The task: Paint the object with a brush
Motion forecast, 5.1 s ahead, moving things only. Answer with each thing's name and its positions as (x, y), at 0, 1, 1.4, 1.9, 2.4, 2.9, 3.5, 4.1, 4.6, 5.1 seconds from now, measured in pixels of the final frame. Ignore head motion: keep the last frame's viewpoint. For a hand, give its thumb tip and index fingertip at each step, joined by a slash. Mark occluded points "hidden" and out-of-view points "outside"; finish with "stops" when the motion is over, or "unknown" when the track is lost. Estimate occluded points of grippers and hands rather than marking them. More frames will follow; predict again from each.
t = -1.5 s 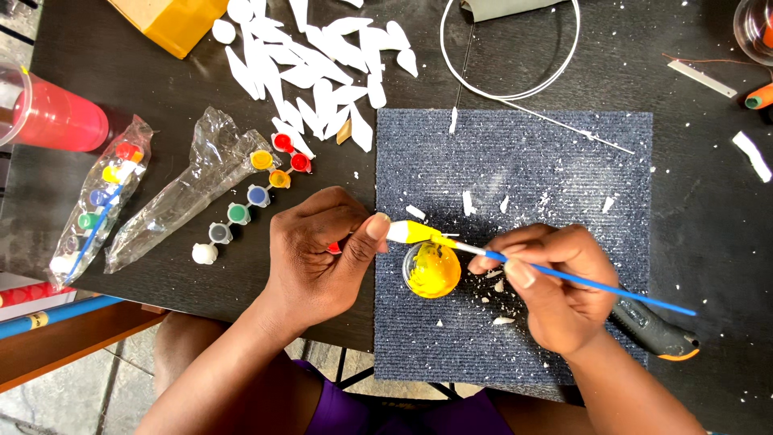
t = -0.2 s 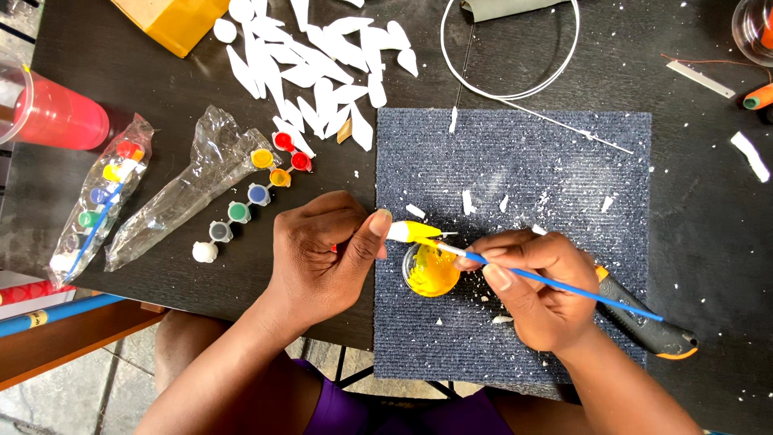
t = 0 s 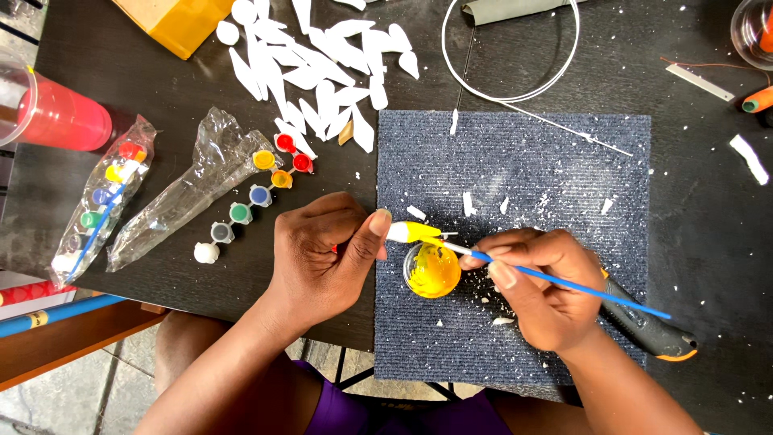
yellow and white foam fishing float: (413, 231) (468, 258) (459, 271) (434, 298) (363, 289) (288, 281) (270, 293) (291, 273) (319, 247) (331, 236)
blue paintbrush with yellow-coated bristles: (550, 278) (597, 244) (590, 252) (544, 318) (512, 370) (545, 252) (502, 233) (521, 238) (506, 227) (498, 229)
left hand: (383, 215)/(378, 260) (433, 276)/(452, 300) (414, 279)/(421, 255) (440, 302)/(438, 290) (414, 314)/(411, 314) (277, 251)/(277, 247) (263, 262)/(268, 259) (283, 243)/(283, 235) (302, 220)/(301, 212) (310, 207)/(308, 199)
right hand: (498, 267)/(493, 258) (523, 236)/(549, 220) (505, 251)/(527, 231) (459, 285)/(483, 276) (431, 314)/(448, 311) (499, 238)/(458, 238) (466, 231)/(462, 226) (530, 223)/(509, 233) (507, 214)/(490, 227) (504, 212)/(490, 225)

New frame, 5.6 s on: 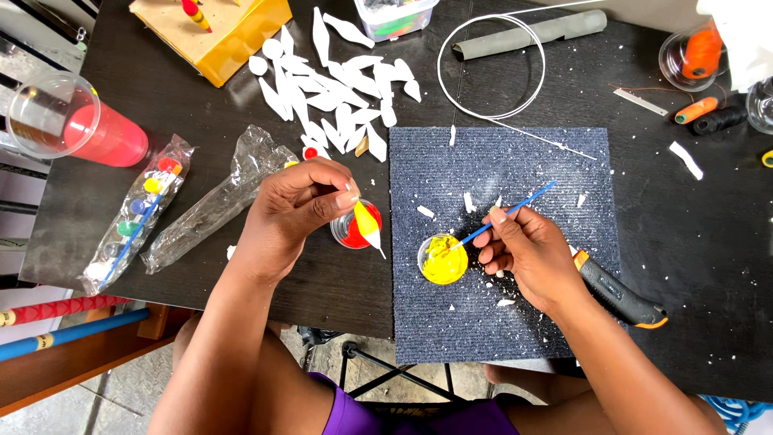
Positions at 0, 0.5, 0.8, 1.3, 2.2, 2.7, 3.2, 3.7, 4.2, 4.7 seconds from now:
yellow and white foam fishing float: (367, 224) (387, 201) (387, 202) (386, 202) (425, 183) (438, 173) (394, 126) (201, 34) (161, 14) (167, 19)
left hand: (353, 200)/(348, 193) (378, 177)/(377, 174) (379, 177)/(378, 172) (379, 178)/(377, 173) (419, 157)/(422, 156) (442, 142)/(439, 141) (391, 90)/(389, 102) outside/(159, 2) outside outside/(143, 4)
right hand: (494, 211)/(485, 223) (490, 212)/(476, 227) (489, 213)/(474, 224) (491, 215)/(474, 223) (495, 224)/(477, 233) (497, 228)/(477, 236) (496, 237)/(476, 235) (493, 241)/(479, 237) (500, 244)/(483, 235) (501, 244)/(483, 237)

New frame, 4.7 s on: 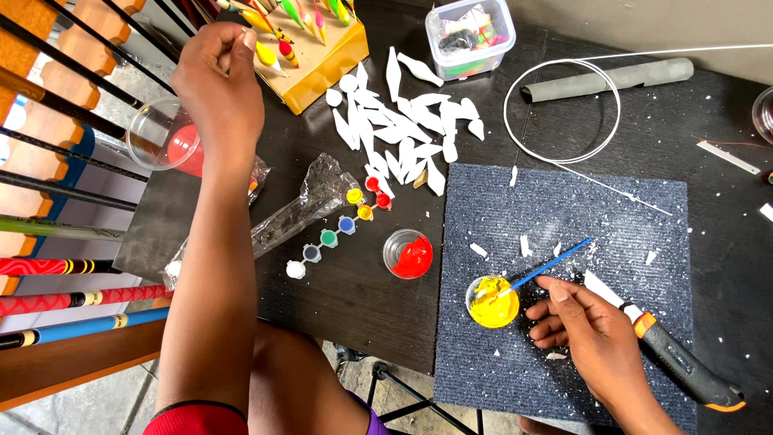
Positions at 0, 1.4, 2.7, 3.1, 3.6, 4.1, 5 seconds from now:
blue paintbrush with brown bristles: hidden hidden hidden (279, 407) outside outside (296, 403)
clear plastic packet of paint pots: (255, 184) (255, 184) (189, 210) (309, 382) outside (351, 433) (351, 371)
left hand: (246, 37)/(251, 44) (106, 178)/(63, 155) (195, 235)/(184, 217) (304, 416)/(304, 372) (330, 431)/(322, 426) (341, 422)/(327, 425) (318, 313)/(313, 327)
right hand: (558, 292)/(538, 280) (563, 291)/(547, 275) (302, 351)/(297, 324) (326, 351)/(330, 320) (349, 426)/(352, 418) (371, 395)/(384, 392) (409, 327)/(409, 324)

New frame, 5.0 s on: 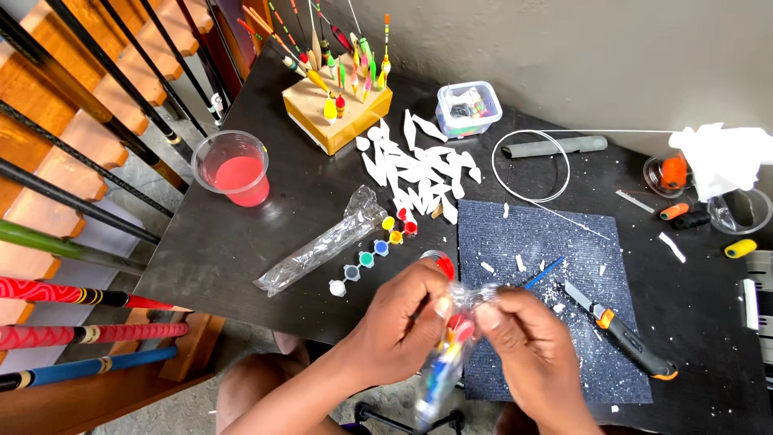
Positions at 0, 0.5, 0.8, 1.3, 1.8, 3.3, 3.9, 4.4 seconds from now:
blue paintbrush with brown bristles: (437, 369) (447, 374) (453, 377) (462, 382) (441, 388) (459, 391) (451, 391) (448, 392)
clear plastic packet of paint pots: (444, 356) (465, 323) (463, 341) (458, 370) (457, 374) (459, 368) (458, 365) (453, 366)
left hand: (442, 299)/(439, 311) (488, 341)/(503, 280) (485, 364)/(506, 319) (471, 404)/(504, 375) (472, 376)/(509, 358) (467, 390)/(502, 339) (472, 394)/(499, 331) (467, 403)/(495, 329)
right hand: (483, 317)/(478, 318) (529, 302)/(556, 255) (550, 328)/(533, 311) (545, 348)/(511, 341) (543, 366)/(520, 364) (559, 367)/(552, 349) (550, 354)/(542, 338) (547, 338)/(534, 329)

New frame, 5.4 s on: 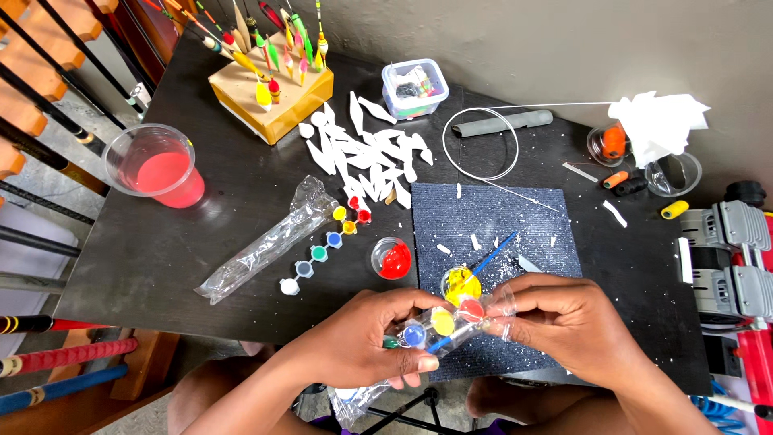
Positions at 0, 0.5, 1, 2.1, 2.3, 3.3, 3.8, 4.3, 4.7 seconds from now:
yellow and white foam fishing float: (263, 95) (263, 95) (263, 95) (263, 95) (263, 95) (263, 95) (269, 99) (269, 78) (510, 275)
blue paintbrush with brown bristles: (432, 349) (432, 344) (486, 314) (650, 336) (643, 359) hidden hidden (628, 342) (603, 301)
clear plastic packet of paint pots: (414, 340) (415, 340) (394, 340) (184, 249) (194, 237) (202, 234) stops
left hand: (434, 360)/(449, 314) (438, 363)/(459, 311) (413, 356)/(428, 324) (195, 262)/(175, 211) (204, 246)/(189, 205) (261, 82)/(257, 77) (258, 80)/(261, 80) (243, 59)/(247, 57) (506, 239)/(506, 244)
right hand: (491, 332)/(484, 311) (501, 313)/(498, 312) (574, 275)/(565, 274) (669, 323)/(683, 309) (643, 358)/(627, 333) unknown

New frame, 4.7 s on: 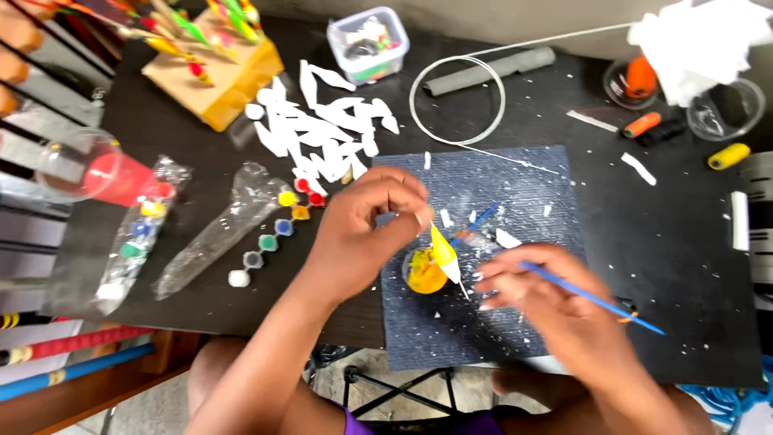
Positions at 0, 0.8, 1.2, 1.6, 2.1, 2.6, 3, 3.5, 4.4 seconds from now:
yellow and white foam fishing float: (446, 255) (459, 255) (447, 252) (437, 257) (435, 256) (352, 226) (326, 248) (330, 249) (332, 250)
blue paintbrush with brown bristles: (562, 283) (544, 293) (510, 291) (498, 290) (497, 290) (523, 240) (416, 220) (398, 245) (398, 248)
left hand: (427, 215)/(426, 222) (422, 224)/(417, 174) (462, 295)/(425, 222) (450, 296)/(418, 224) (446, 289)/(414, 217) (369, 268)/(308, 176) (334, 287)/(292, 202) (337, 280)/(306, 209) (336, 281)/(312, 209)
right hand: (503, 284)/(496, 269) (473, 294)/(493, 290) (460, 297)/(473, 290) (450, 301)/(469, 295) (445, 300)/(463, 290) (471, 244)/(450, 239) (377, 235)/(378, 229) (375, 250)/(369, 242) (376, 249)/(366, 248)

